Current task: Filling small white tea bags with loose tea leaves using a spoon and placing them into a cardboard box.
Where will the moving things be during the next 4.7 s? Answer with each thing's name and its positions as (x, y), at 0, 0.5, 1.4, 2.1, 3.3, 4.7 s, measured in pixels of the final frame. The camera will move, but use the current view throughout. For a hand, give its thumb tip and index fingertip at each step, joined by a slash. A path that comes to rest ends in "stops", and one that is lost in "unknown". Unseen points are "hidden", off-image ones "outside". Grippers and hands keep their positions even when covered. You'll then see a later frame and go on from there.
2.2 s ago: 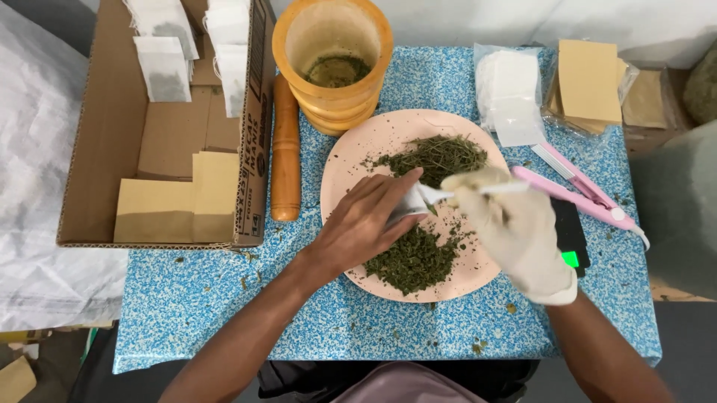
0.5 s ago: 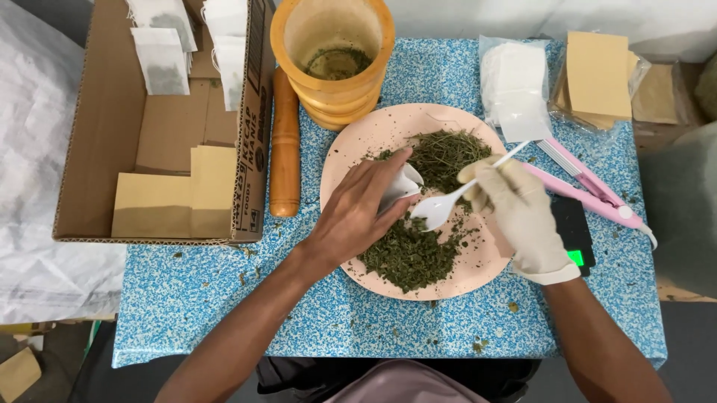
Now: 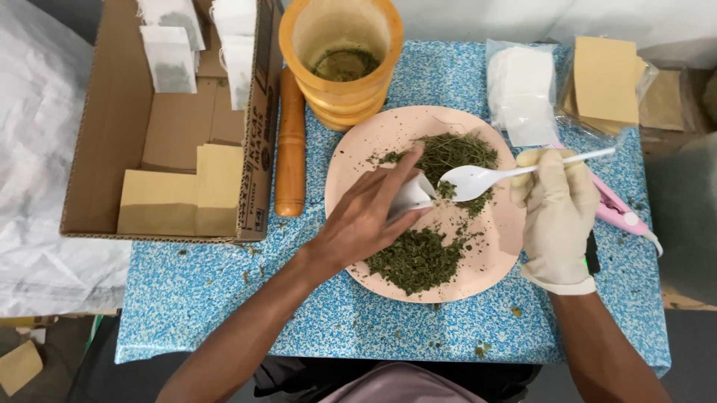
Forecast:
white plastic spoon: (510, 172) (511, 164) (450, 230) stops
white drawstring tea bag: (412, 195) (406, 189) (400, 183) (410, 196) (419, 191) (425, 202)
left hand: (425, 214)/(419, 149) (420, 204)/(412, 146) (409, 199)/(401, 141) (421, 210)/(418, 151) (408, 188)/(411, 163) (416, 194)/(413, 198)
right hand: (551, 154)/(533, 161) (555, 147)/(532, 155) (482, 295)/(460, 264) (414, 203)/(420, 191) (438, 181)/(446, 170) (443, 176)/(442, 165)

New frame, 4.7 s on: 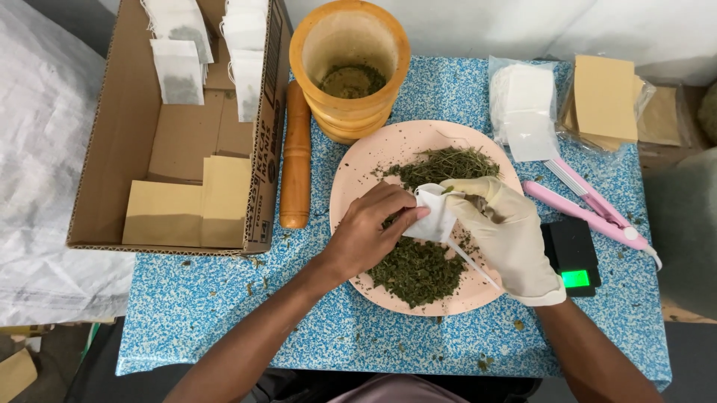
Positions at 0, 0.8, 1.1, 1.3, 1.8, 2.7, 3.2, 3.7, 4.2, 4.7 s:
white drawstring tea bag: (430, 216) (432, 213) (433, 214) (432, 215) (432, 214) (433, 206) (430, 208) (432, 205) (435, 194) (436, 195)
left hand: (422, 208)/(418, 212) (420, 209)/(417, 212) (421, 211)/(420, 215) (422, 211)/(419, 212) (419, 211)/(419, 209) (414, 205)/(419, 203) (412, 200)/(417, 195) (418, 205)/(419, 203) (430, 223)/(421, 208) (420, 214)/(408, 221)
right hand: (448, 191)/(447, 180) (454, 195)/(451, 181) (455, 195)/(448, 179) (454, 195)/(447, 182) (448, 201)/(445, 186) (443, 200)/(447, 184) (437, 205)/(442, 200) (444, 205)/(447, 194) (462, 188)/(465, 170) (452, 197)/(461, 176)

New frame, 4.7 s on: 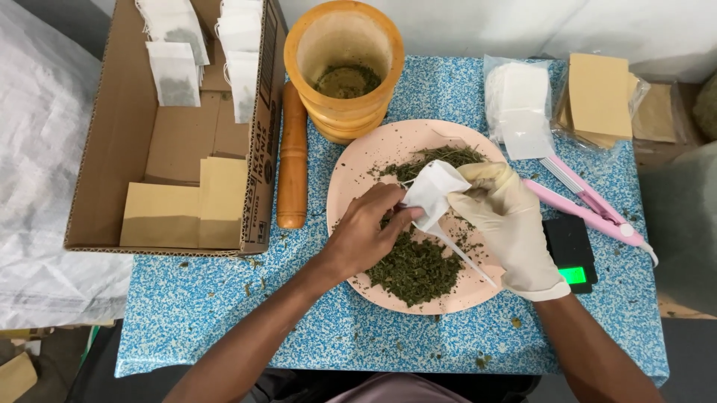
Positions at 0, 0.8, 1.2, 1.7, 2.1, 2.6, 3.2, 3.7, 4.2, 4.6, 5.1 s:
white drawstring tea bag: (432, 194) (425, 201) (424, 210) (423, 210) (423, 211) (424, 210) (424, 211) (425, 215) (426, 217) (427, 216) (427, 211)
left hand: (417, 212)/(406, 219) (407, 204)/(414, 183) (410, 195)/(421, 191) (412, 201)/(422, 196) (412, 200)/(424, 193) (412, 199)/(427, 192) (413, 200)/(425, 194) (414, 205)/(423, 202) (414, 206)/(421, 204) (416, 204)/(423, 202) (416, 202)/(424, 193)
right hand: (448, 195)/(457, 174) (439, 200)/(444, 183) (433, 208)/(439, 190) (431, 206)/(436, 196) (432, 205)/(436, 195) (434, 205)/(438, 193) (434, 204)/(439, 194) (436, 206)/(438, 201) (437, 208)/(438, 204) (436, 204)/(439, 196) (430, 206)/(436, 192)

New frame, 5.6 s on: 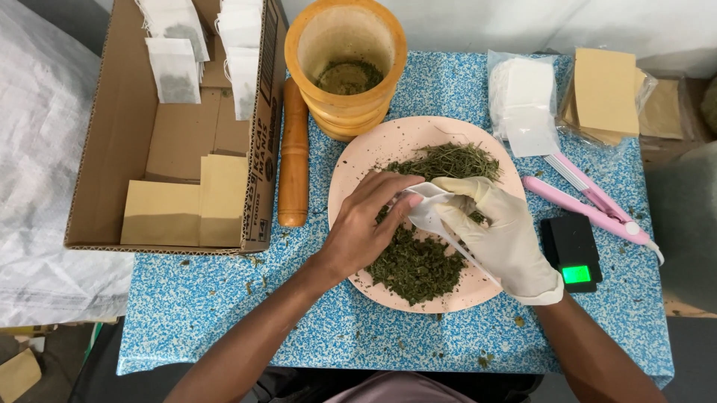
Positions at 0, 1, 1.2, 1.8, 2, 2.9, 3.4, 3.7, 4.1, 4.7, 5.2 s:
white drawstring tea bag: (427, 206) (428, 189) (433, 188) (437, 194) (433, 192) (432, 188) (421, 191) (425, 192) (423, 186) (424, 191) (448, 213)
left hand: (414, 197)/(424, 181) (418, 209)/(412, 182) (421, 208)/(418, 189) (418, 198)/(416, 199) (419, 198)/(414, 203) (416, 194)/(408, 202) (418, 201)/(414, 185) (422, 207)/(425, 192) (423, 204)/(427, 190) (411, 204)/(421, 188) (424, 221)/(431, 221)
right hand: (439, 200)/(445, 183) (419, 219)/(433, 211) (426, 206)/(431, 200) (427, 205)/(429, 195) (429, 212)/(437, 203) (432, 200)/(434, 206) (436, 200)/(435, 198) (432, 212)/(440, 205) (436, 195)/(442, 196) (439, 203)/(445, 200) (460, 195)/(462, 187)

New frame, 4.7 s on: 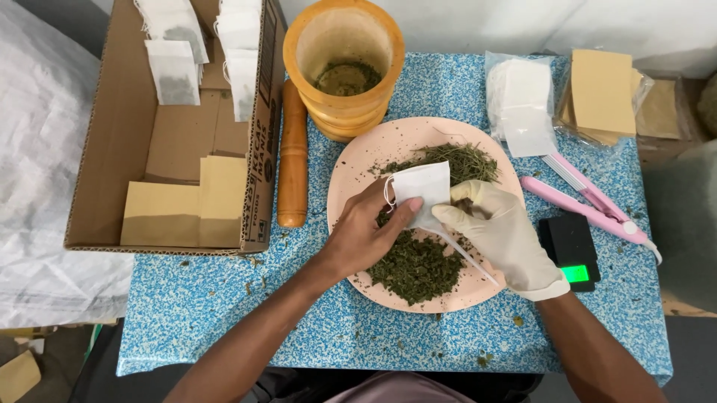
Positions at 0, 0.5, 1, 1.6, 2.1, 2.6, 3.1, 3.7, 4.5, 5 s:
white drawstring tea bag: (422, 191) (446, 213) (584, 214) (582, 237) (577, 236) (575, 214) (284, 108) (225, 81) (243, 108) (237, 77)
left hand: (409, 205)/(419, 188) (423, 221)/(430, 221) (419, 217)/(425, 212) (417, 212)/(420, 205) (416, 211)/(420, 204) (423, 216)/(427, 209) (260, 130)/(205, 36) (217, 80)/(197, 92) (241, 127)/(226, 93) (241, 104)/(228, 79)
right hand: (437, 203)/(443, 200) (458, 195)/(460, 187) (610, 201)/(606, 195) (622, 237)/(643, 239) (608, 228)/(627, 248) (608, 220)/(630, 188) (307, 113)/(306, 113) (268, 82)/(247, 56) (260, 71)/(254, 72) (218, 26)/(219, 35)

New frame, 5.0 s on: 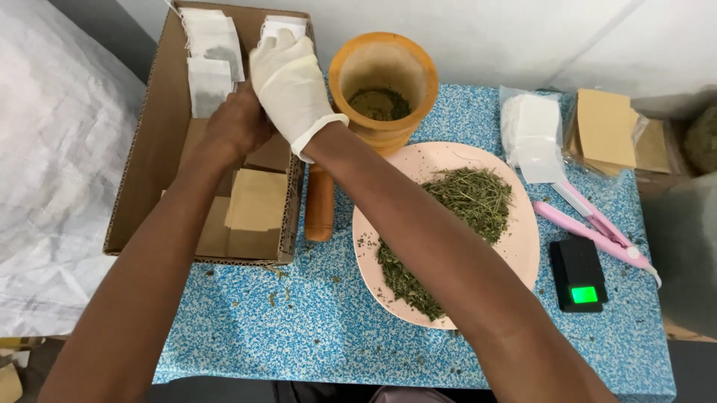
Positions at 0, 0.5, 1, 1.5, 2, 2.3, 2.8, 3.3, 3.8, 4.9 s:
white drawstring tea bag: (273, 94) (271, 61) stops
white drawstring tea bag: (541, 159) (541, 159) (541, 159) (551, 156) (483, 197) (470, 206) (449, 214) (456, 216) (451, 217) (456, 231)
left hand: (274, 120)/(262, 95) (251, 78)/(236, 73) (503, 184)/(500, 173) (518, 172)/(536, 153) (475, 207)/(464, 202) (445, 206)/(446, 195) (456, 232)/(456, 216) (454, 231)/(461, 225) (451, 227)/(466, 224) (462, 239)/(459, 236)
right hand: (267, 49)/(266, 56) (316, 112)/(322, 122) (532, 192)/(536, 169) (564, 187)/(562, 179) (515, 195)/(509, 187) (507, 200)/(501, 194) (456, 238)/(452, 229) (459, 235)/(459, 231) (456, 240)/(460, 237) (455, 238)/(462, 231)

